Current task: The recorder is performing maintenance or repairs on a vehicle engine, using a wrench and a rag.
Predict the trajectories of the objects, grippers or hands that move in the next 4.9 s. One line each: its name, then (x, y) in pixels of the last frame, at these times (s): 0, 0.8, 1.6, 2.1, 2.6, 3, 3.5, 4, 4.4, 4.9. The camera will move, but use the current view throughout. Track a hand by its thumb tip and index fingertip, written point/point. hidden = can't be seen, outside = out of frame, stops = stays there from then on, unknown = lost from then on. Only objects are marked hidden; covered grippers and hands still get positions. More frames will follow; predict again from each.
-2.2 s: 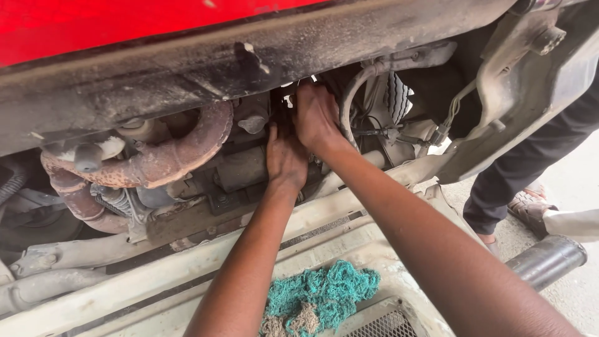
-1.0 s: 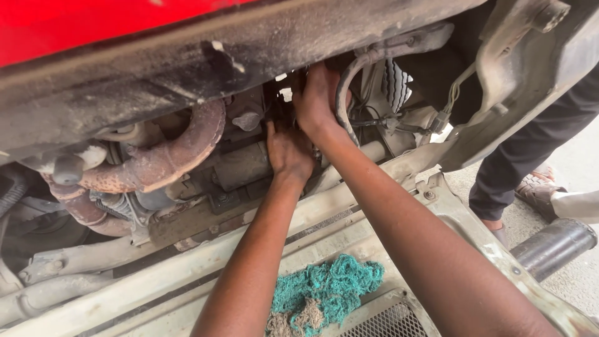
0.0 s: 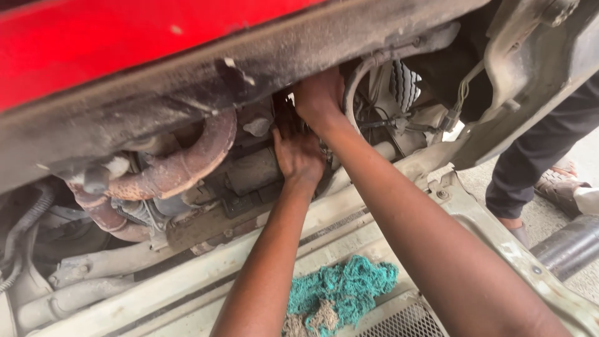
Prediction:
dark metal wrench: hidden hidden hidden hidden hidden (308, 148) (321, 157) (316, 148) (320, 148) (318, 135)
left hand: (328, 147)/(305, 111) (276, 124)/(289, 111) (300, 139)/(294, 118) (298, 136)/(291, 119) (299, 142)/(293, 134) (300, 144)/(300, 143) (298, 134)/(300, 139) stops
right hand: (298, 72)/(305, 65) (315, 98)/(310, 84) (323, 134)/(325, 124) (317, 125)/(302, 114) (323, 137)/(332, 135) (323, 161)/(338, 156) (333, 165)/(339, 163) (337, 145)/(342, 152) (338, 145)/(344, 151) (339, 142)/(341, 147)

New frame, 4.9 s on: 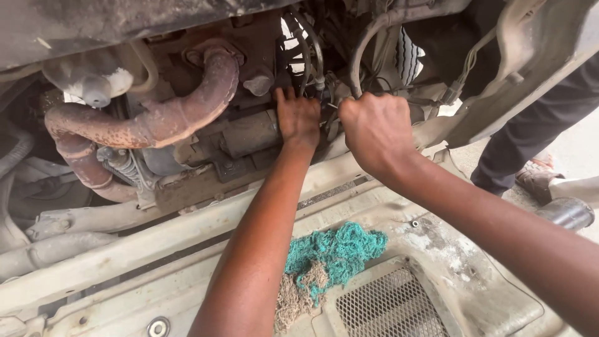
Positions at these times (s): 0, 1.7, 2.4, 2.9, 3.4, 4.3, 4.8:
dark metal wrench: (333, 107) (327, 83) hidden hidden hidden (325, 124) hidden
left hand: (308, 113)/(308, 115) (281, 94)/(301, 85) (286, 91)/(308, 82) (245, 79)/(241, 75) (219, 117)/(216, 109) (272, 93)/(274, 89) (309, 118)/(308, 95)
right hand: (355, 116)/(357, 121) (314, 63)/(318, 35) (329, 89)/(347, 92) unknown

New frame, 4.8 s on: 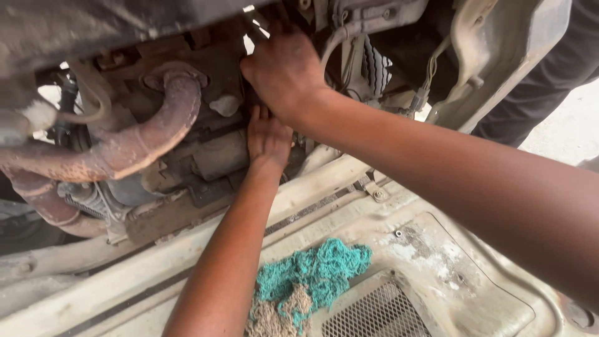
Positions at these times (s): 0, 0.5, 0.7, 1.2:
left hand: (289, 130)/(286, 107) (292, 126)/(286, 129) (295, 126)/(285, 127) (296, 128)/(292, 135)
right hand: (267, 78)/(263, 73) (281, 88)/(267, 35) (291, 90)/(279, 53) (296, 85)/(282, 47)

